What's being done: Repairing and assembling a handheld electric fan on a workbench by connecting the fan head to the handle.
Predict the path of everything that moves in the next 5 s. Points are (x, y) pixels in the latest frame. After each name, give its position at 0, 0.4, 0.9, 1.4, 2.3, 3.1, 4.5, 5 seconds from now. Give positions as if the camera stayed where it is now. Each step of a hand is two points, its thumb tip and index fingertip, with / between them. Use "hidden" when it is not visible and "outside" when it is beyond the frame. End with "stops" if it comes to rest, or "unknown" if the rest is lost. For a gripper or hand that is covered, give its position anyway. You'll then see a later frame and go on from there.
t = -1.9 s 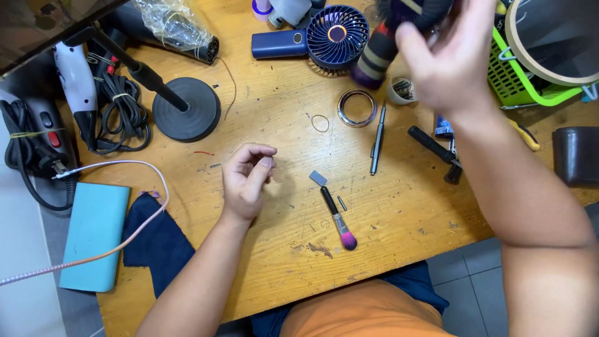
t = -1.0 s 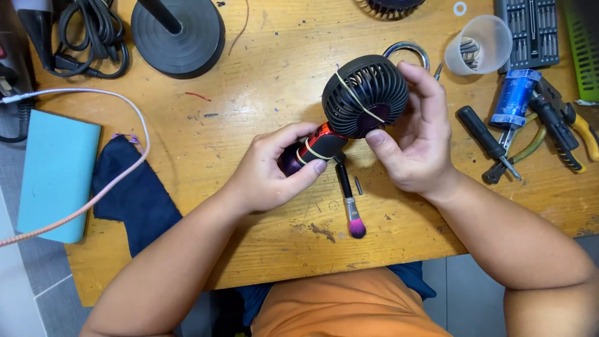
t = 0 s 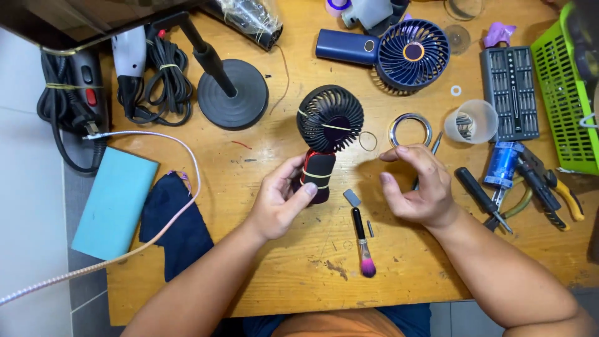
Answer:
black and red handheld fan: (326, 139) (322, 135) (314, 130) (315, 137) (312, 156) (306, 150) (388, 165) (312, 168)
purple fan base: (315, 193) (316, 192) (319, 186) (314, 194) (353, 196) (376, 169) stops
yellow rubber band: (315, 185) (318, 184) (316, 179) (314, 186) (353, 186) (334, 192) (356, 206) (352, 197)
yellow rubber band: (317, 175) (319, 175) (316, 169) (313, 172) (346, 177) (332, 177) (365, 193) (338, 188)
left hand: (314, 185)/(317, 152) (318, 184)/(313, 151) (319, 180)/(308, 148) (312, 188)/(313, 154) (343, 186)/(346, 169) (327, 181)/(332, 152) (342, 210)/(355, 174) (346, 209)/(349, 191)
right hand: (381, 174)/(395, 148) (390, 184)/(403, 161) (381, 192)/(383, 176) outside (336, 208)/(356, 175) (361, 188)/(377, 156) (387, 182)/(382, 164) (351, 215)/(368, 190)

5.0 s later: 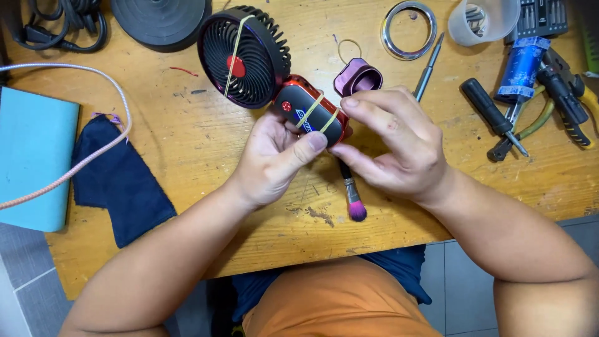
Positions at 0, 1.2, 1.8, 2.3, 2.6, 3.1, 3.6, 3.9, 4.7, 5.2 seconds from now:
black and red handheld fan: (271, 84) (285, 111) (335, 171) (328, 169) (323, 172) (330, 162) (324, 175) (325, 179) (325, 183) (319, 188)
yellow rubber band: (329, 121) (359, 123) (344, 138) (334, 131) (329, 131) (334, 112) (327, 135) (327, 142) (326, 150) (331, 154)
yellow rubber band: (310, 110) (338, 117) (339, 154) (332, 148) (327, 147) (338, 133) (332, 153) (334, 161) (333, 166) (330, 172)
left hand: (323, 138)/(325, 115) (338, 163)/(347, 128) (331, 184)/(339, 112) (332, 159)/(334, 105) (330, 156)/(332, 104) (345, 120)/(348, 81) (333, 142)/(342, 107) (337, 148)/(344, 113) (332, 145)/(343, 115) (329, 141)/(348, 127)
right hand: (329, 146)/(348, 105) (336, 140)/(355, 96) (357, 145)/(342, 100) (352, 127)/(337, 97) (349, 129)/(329, 98) (360, 116)/(338, 83) (344, 132)/(334, 102) (347, 142)/(336, 110) (345, 142)/(337, 119) (345, 146)/(335, 129)

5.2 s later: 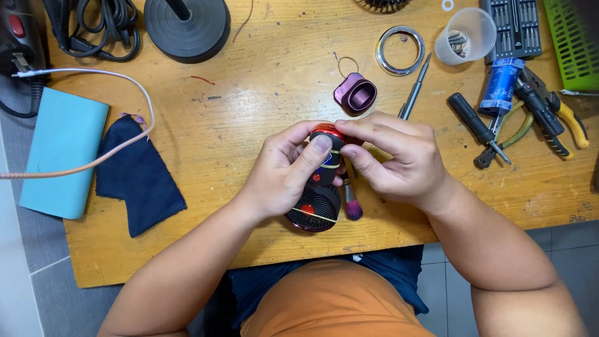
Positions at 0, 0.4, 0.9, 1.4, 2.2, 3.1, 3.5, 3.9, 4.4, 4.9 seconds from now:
black and red handheld fan: (318, 180) (315, 179) (311, 178) (311, 179) (307, 188) (307, 192) (305, 193) (304, 201) stops
yellow rubber band: (329, 150) (325, 147) (321, 147) (319, 143) (312, 147) (315, 151) (312, 153) (322, 161) (318, 164) (321, 166)
yellow rubber band: (328, 166) (329, 164) (326, 162) (308, 155) (322, 168) (325, 171) (321, 173) (317, 177) (314, 180) (316, 181)
left hand: (328, 139)/(345, 128) (332, 142)/(343, 124) (330, 141)/(338, 122) (330, 149)/(336, 123) (325, 150)/(336, 144) (332, 146)/(338, 149) (329, 142)/(330, 155) (324, 134)/(324, 162) (322, 128)/(328, 167) (328, 131)/(338, 163)
right hand: (342, 142)/(333, 128) (346, 144)/(336, 130) (342, 142)/(335, 132) (340, 142)/(334, 133) (335, 146)/(326, 141) (339, 148)/(327, 141) (336, 149)/(328, 143) (332, 149)/(325, 149) (333, 141)/(320, 146) (334, 146)/(322, 144)

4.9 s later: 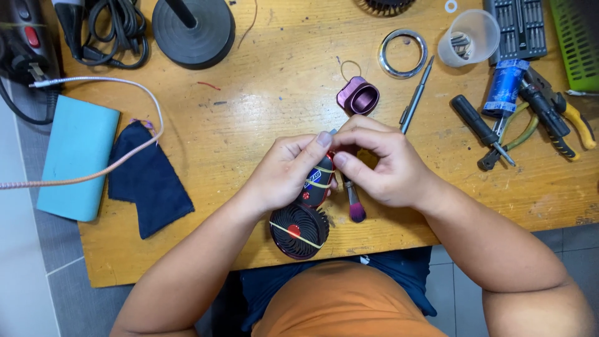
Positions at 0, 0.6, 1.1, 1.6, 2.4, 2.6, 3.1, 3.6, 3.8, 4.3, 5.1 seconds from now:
black and red handheld fan: (307, 206) (313, 196) (327, 182) (326, 178) (318, 194) (315, 196) (310, 192) (318, 169) (300, 170) (302, 156) (299, 153)
yellow rubber band: (323, 169) (315, 157) (317, 148) (325, 143) (328, 153) (330, 155) (331, 151) (349, 156) (358, 131) (379, 68) hidden
yellow rubber band: (317, 184) (315, 173) (323, 163) (333, 159) (325, 166) (325, 167) (321, 162) (318, 169) (301, 156) (303, 125) (296, 121)
left hand: (329, 135)/(339, 166) (305, 119)/(334, 146) (320, 175)/(327, 123) (327, 160)/(325, 103) (344, 178)/(337, 120) (343, 178)/(337, 123) (341, 173)/(339, 120) (333, 181)/(339, 132) (321, 170)/(326, 117) (290, 116)/(308, 101) (282, 116)/(301, 103)
right hand: (335, 150)/(323, 147) (333, 150)/(326, 132) (331, 150)/(328, 141) (339, 140)/(340, 138) (340, 158)/(350, 151) (346, 157)/(354, 154) (350, 155)/(368, 148) (356, 151)/(353, 153) (365, 141)/(361, 132) (389, 76)/(387, 54) (347, 116)/(364, 73)

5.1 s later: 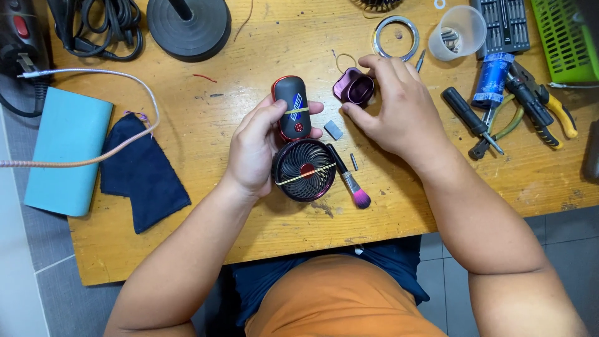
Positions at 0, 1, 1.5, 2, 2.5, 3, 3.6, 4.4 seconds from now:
black and red handheld fan: (299, 142) (324, 158) (320, 170) (311, 186) (309, 189) (309, 194) (305, 197) (303, 188)
purple fan base: (354, 87) (320, 94) stops
yellow rubber band: (296, 110) (330, 137) (327, 149) (320, 161) (317, 162) (319, 168) (317, 172) (310, 167)
left hand: (282, 104)/(300, 93) (320, 133)/(337, 113) (327, 137)/(331, 135) (323, 119)/(326, 150) (322, 120)/(339, 149) (320, 120)/(340, 145) (323, 121)/(341, 157) (307, 106)/(328, 146)
right hand: (345, 107)/(361, 64) (334, 144)/(334, 92) (328, 155)/(329, 112) (327, 142)/(316, 122) (320, 153)/(317, 133) (336, 128)/(327, 144) (334, 124)/(330, 147) (328, 152)/(312, 134)

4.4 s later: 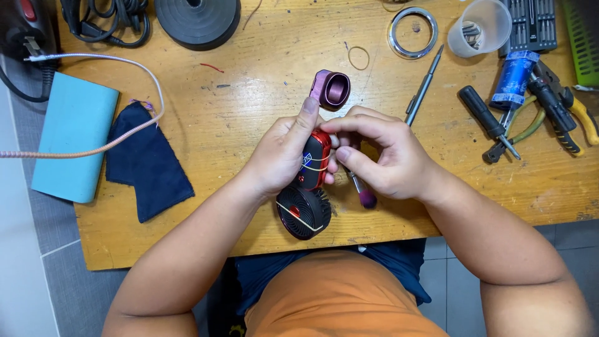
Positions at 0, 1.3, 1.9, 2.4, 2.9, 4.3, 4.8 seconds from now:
black and red handheld fan: (307, 185) (312, 197) (304, 193) (295, 209) (304, 207) (342, 92) (345, 107)
yellow rubber band: (315, 164) (325, 176) (318, 175) (317, 183) (357, 126) hidden hidden
left hand: (316, 100)/(335, 143) (346, 150)/(350, 156) (331, 121)/(342, 149) (332, 127)/(340, 175) (335, 171)/(353, 151) (285, 90)/(298, 76) (335, 143)/(341, 106)
right hand: (335, 150)/(319, 130) (348, 126)/(330, 138) (336, 151)/(327, 138) (334, 169)/(334, 165) (366, 124)/(366, 129) (390, 86)/(389, 46) (399, 82)/(388, 46)

